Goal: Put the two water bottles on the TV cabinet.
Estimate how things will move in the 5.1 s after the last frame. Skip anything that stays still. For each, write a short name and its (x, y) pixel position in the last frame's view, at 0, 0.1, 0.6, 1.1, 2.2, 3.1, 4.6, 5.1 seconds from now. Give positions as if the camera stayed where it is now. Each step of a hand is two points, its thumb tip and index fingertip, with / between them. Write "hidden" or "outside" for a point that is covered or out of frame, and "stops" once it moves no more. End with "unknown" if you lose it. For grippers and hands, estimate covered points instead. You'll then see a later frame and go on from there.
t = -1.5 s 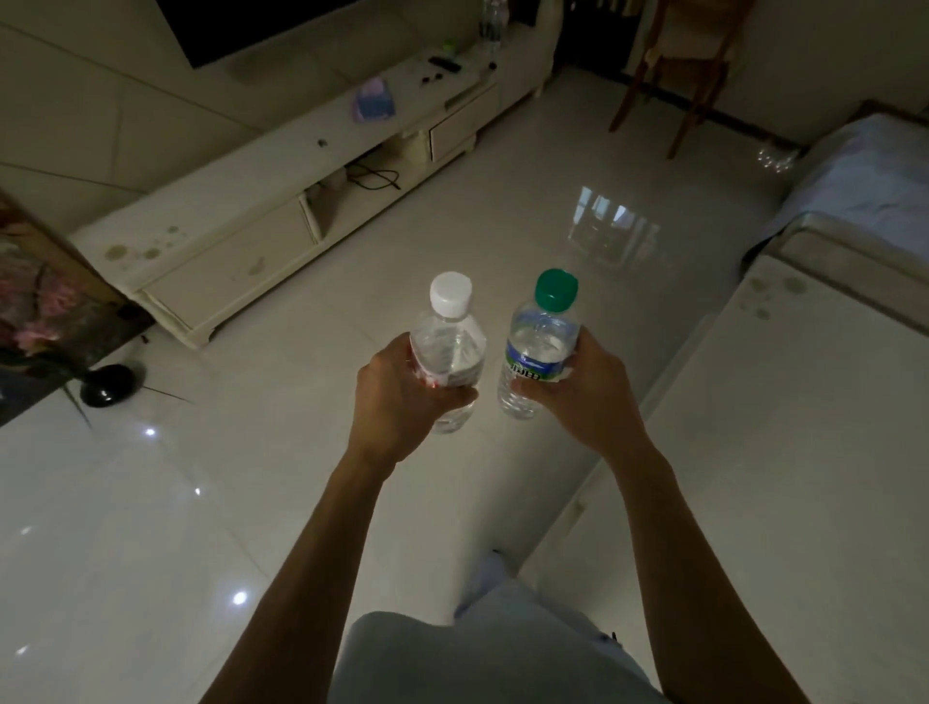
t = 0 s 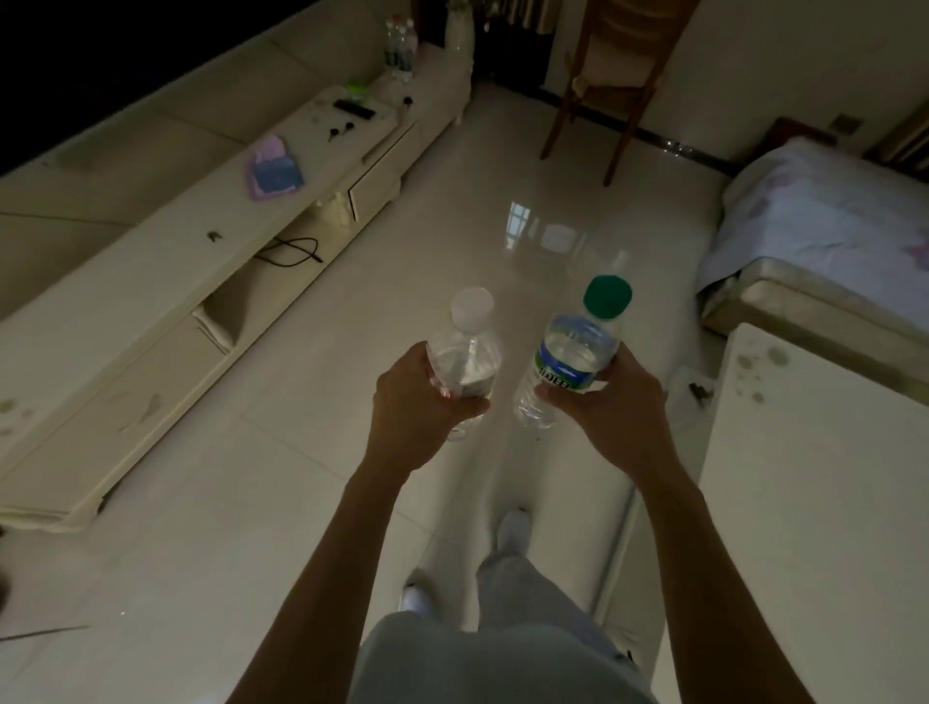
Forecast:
clear water bottle with white cap: (466, 360) (477, 335) (568, 216) (558, 158) (514, 38) outside outside outside
green-capped water bottle with blue label: (572, 353) (574, 332) (638, 215) (617, 158) (564, 42) outside outside outside
left hand: (491, 402)/(453, 350) (503, 375)/(465, 328) (594, 247)/(560, 209) (581, 182)/(550, 156) (526, 56)/(508, 39) (601, 6)/outside outside outside
right hand: (536, 389)/(571, 343) (543, 367)/(576, 324) (613, 243)/(638, 212) (595, 183)/(618, 157) (543, 58)/(566, 43) (612, 9)/outside outside outside

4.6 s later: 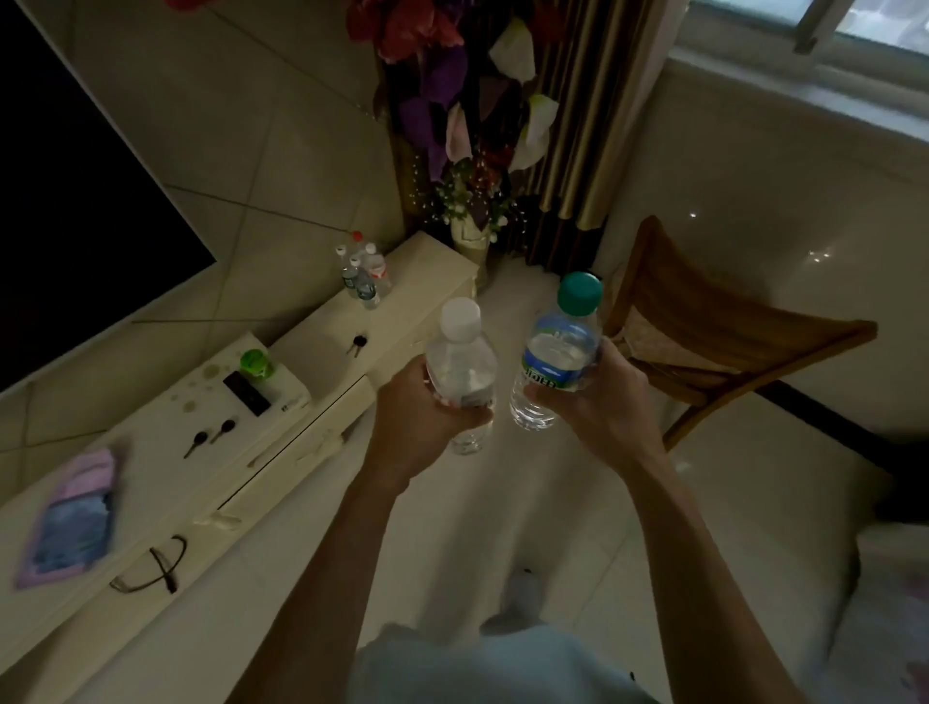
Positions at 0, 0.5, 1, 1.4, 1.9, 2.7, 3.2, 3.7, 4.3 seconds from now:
clear water bottle with white cap: (462, 372) (475, 317) (418, 246) (362, 195) (347, 167) (351, 206) (376, 284) (383, 294) (382, 293)
green-capped water bottle with blue label: (556, 353) (564, 285) (469, 222) (410, 167) (385, 137) (382, 181) (398, 263) (394, 277) (395, 275)
left hand: (494, 416)/(459, 362) (510, 346)/(465, 306) (445, 263)/(409, 244) (386, 206)/(353, 194) (372, 174)/(338, 169) (372, 207)/(341, 213) (390, 284)/(367, 287) (394, 295)/(374, 296) (392, 293)/(372, 294)
right hand: (526, 394)/(560, 340) (545, 320)/(568, 271) (455, 252)/(469, 213) (396, 191)/(411, 164) (377, 159)/(382, 132) (383, 197)/(380, 180) (397, 277)/(395, 262) (393, 292)/(392, 276) (389, 290)/(389, 273)

